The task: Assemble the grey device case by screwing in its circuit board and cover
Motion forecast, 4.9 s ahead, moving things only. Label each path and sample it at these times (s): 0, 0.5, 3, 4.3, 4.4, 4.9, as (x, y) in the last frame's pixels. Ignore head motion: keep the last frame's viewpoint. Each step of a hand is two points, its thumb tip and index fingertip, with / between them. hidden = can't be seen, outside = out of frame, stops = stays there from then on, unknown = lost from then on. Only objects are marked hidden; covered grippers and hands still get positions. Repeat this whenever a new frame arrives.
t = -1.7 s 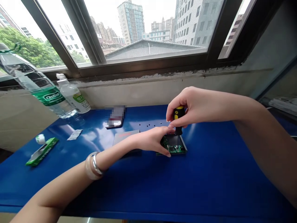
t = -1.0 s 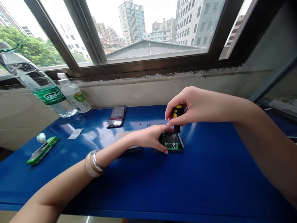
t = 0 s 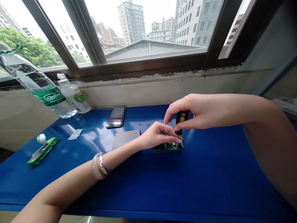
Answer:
black and yellow screwdriver: (180, 126) (177, 125) (188, 109) (218, 27) (224, 33) (184, 120)
tiny black screw: hidden hidden (172, 134) (161, 128) stops
left hand: (181, 143)/(180, 142) (184, 144)/(179, 140) (177, 140)/(176, 138) (162, 118)/(161, 116) (161, 131)/(159, 123) (158, 154)/(155, 135)
right hand: (177, 130)/(168, 131) (170, 124)/(164, 123) (185, 109)/(172, 104) (244, 8)/(232, 22) (230, 30)/(228, 42) (180, 125)/(179, 123)

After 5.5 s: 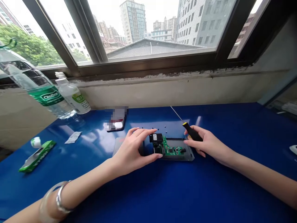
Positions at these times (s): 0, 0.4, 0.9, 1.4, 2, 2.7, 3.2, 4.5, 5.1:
black and yellow screwdriver: (189, 129) (193, 127) (201, 124) (202, 124) (201, 124) (203, 126) (224, 164) (235, 177) (235, 177)
green circuit board: (167, 148) (178, 181) (174, 179) (172, 175) stops
grey metal case base tray: (177, 147) (180, 148) (184, 147) (184, 145) (184, 143) stops
left hand: (160, 155)/(157, 132) (169, 189)/(171, 156) (164, 189)/(168, 159) (158, 157)/(153, 141) (145, 140)/(148, 136) (145, 142)/(148, 135) (102, 177)/(101, 164) unknown
right hand: (183, 143)/(186, 136) (187, 140)/(190, 134) (191, 139)/(195, 133) (192, 137)/(196, 132) (191, 137)/(196, 131) (195, 131)/(197, 130) (222, 172)/(226, 157) unknown

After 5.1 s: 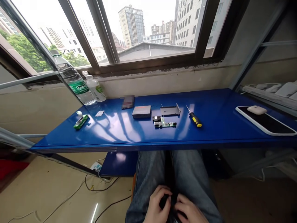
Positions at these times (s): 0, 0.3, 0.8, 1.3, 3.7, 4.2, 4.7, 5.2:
small crumpled wrapper: hidden hidden hidden (180, 207) hidden (92, 122) hidden hidden
left hand: (169, 198)/(173, 198) (172, 195)/(176, 197) (170, 192)/(173, 194) (181, 205)/(181, 202) unknown
right hand: (180, 214)/(174, 217) (178, 209)/(176, 214) (177, 205)/(177, 211) (179, 199)/(179, 201) unknown

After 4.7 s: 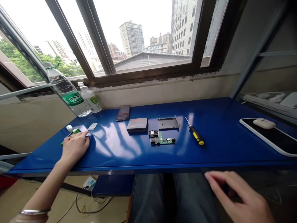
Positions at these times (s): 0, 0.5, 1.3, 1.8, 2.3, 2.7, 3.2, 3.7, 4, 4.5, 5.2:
black and yellow screwdriver: (194, 133) (194, 129) (177, 111) (176, 113) (175, 113) (175, 113) (175, 113) (176, 116) stops
green circuit board: (161, 139) (161, 139) (160, 138) (164, 125) (164, 126) (165, 126) (165, 127) stops
left hand: (89, 134)/(87, 133) (101, 124)/(98, 118) (159, 142)/(156, 131) (162, 128)/(159, 118) (163, 129)/(160, 117) (164, 129)/(161, 117) (164, 129)/(161, 118) (161, 129)/(160, 118) stops
right hand: (210, 182)/(206, 180) (191, 132)/(192, 124) (172, 116)/(172, 117) (172, 117)/(171, 119) (172, 116)/(171, 119) (171, 116)/(171, 120) (172, 117)/(172, 121) (178, 131)/(171, 119) stops

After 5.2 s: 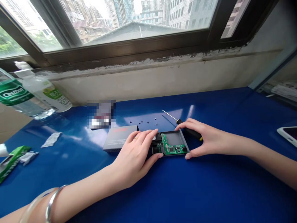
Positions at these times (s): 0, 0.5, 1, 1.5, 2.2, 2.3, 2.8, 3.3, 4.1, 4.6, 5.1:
black and yellow screwdriver: (184, 126) (185, 126) (185, 126) (185, 125) (185, 117) (185, 119) (187, 122) (187, 128) (189, 132) stops
tiny black screw: (156, 125) (156, 125) (156, 125) (156, 125) (156, 125) (156, 125) (156, 125) (150, 133) (154, 139) stops
left hand: (160, 153)/(159, 132) (159, 152)/(159, 131) (159, 153)/(157, 131) (160, 153)/(157, 131) (156, 151)/(154, 128) (152, 145)/(152, 128) (145, 138)/(149, 130) (150, 137)/(149, 129) (151, 140)/(150, 144) stops
right hand: (187, 157)/(175, 132) (187, 157)/(176, 131) (187, 158)/(176, 132) (187, 158)/(176, 131) (185, 122)/(182, 114) (185, 123)/(184, 118) (186, 122)/(185, 123) (189, 127)/(186, 129) (189, 129)/(188, 132) stops

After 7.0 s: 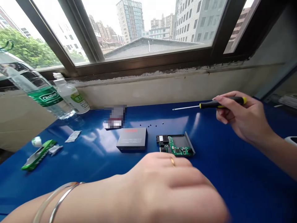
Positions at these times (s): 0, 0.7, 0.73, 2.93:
black and yellow screwdriver: (210, 105) (201, 119) (201, 120) hidden
tiny black screw: (173, 110) (186, 144) (186, 144) hidden
left hand: (204, 222)/(201, 221) (173, 156)/(166, 130) (173, 156)/(166, 130) (174, 155)/(165, 136)
right hand: (217, 98)/(220, 102) (188, 113)/(198, 120) (188, 114)/(197, 121) unknown

